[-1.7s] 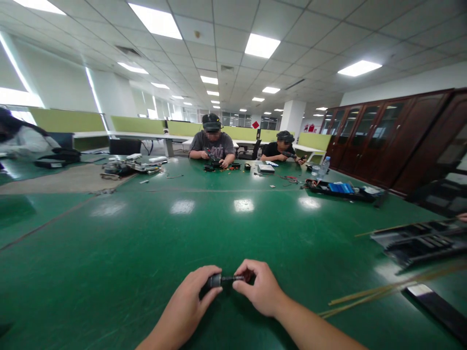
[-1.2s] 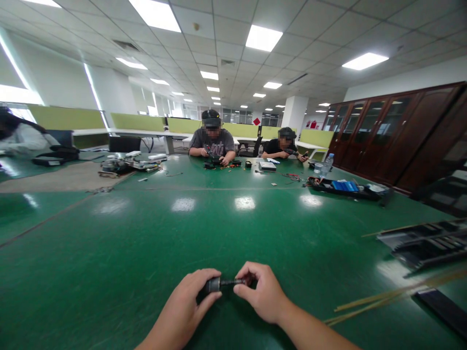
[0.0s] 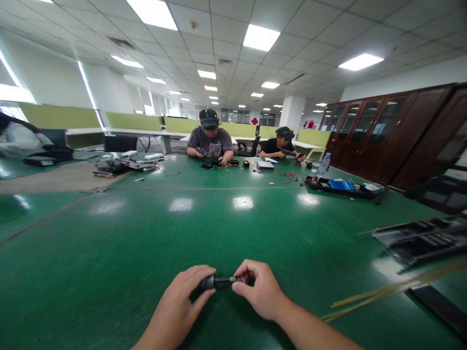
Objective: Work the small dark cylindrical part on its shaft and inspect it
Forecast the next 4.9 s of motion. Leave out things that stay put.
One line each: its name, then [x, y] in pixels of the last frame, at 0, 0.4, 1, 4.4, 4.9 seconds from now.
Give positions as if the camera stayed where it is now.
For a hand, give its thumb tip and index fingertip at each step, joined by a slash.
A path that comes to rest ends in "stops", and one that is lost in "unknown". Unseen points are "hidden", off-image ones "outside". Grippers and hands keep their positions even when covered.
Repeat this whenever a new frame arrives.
right hand: [235, 285]/[236, 281] [236, 285]/[237, 280] [236, 285]/[237, 280] [238, 299]/[228, 295] [237, 298]/[226, 292]

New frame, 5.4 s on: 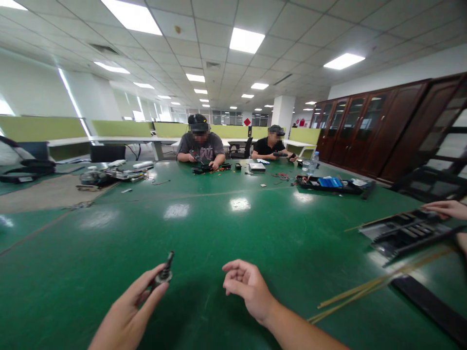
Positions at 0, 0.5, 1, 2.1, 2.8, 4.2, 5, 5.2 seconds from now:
small dark cylindrical part with shaft: [161, 277] [206, 289] [211, 292] stops
left hand: [173, 281]/[175, 261] [204, 300]/[207, 283] [208, 304]/[212, 285] [208, 302]/[213, 283] [207, 301]/[212, 283] stops
right hand: [226, 286]/[224, 272] [223, 306]/[219, 277] [219, 304]/[217, 285] [219, 297]/[216, 291] [220, 295]/[217, 290] stops

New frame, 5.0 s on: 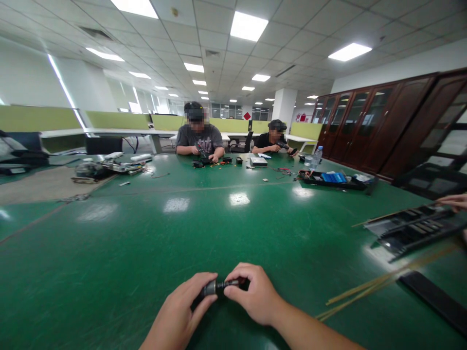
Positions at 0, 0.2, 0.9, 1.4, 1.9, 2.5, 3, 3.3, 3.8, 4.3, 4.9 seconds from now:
left hand: [212, 298]/[216, 278] [212, 298]/[216, 278] [211, 298]/[215, 278] [211, 298]/[216, 278] [210, 297]/[214, 277] [209, 296]/[213, 275] [209, 294]/[213, 275] [208, 295]/[211, 274] [206, 293]/[207, 275] stops

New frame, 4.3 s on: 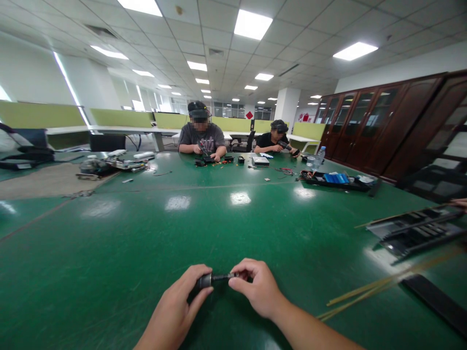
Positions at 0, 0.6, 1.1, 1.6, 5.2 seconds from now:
right hand: [231, 282]/[231, 278] [232, 281]/[231, 278] [232, 280]/[232, 277] [232, 279]/[232, 277] [230, 308]/[223, 301]

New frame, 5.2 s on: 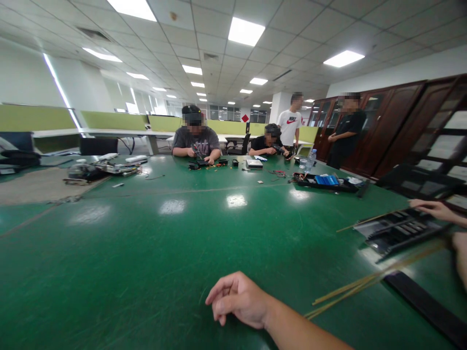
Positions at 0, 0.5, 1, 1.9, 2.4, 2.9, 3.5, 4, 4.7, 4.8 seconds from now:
small dark cylindrical part with shaft: hidden hidden [165, 270] [213, 280] [213, 280] [214, 280] [213, 282] [213, 283] [208, 288] [208, 288]
right hand: [214, 310]/[209, 303] [213, 312]/[206, 304] [218, 287]/[217, 276] [222, 287]/[218, 275] [221, 287]/[218, 276] [221, 288]/[218, 279] [220, 288]/[218, 281] [219, 289]/[218, 282] [217, 292]/[214, 284] [217, 292]/[214, 285]

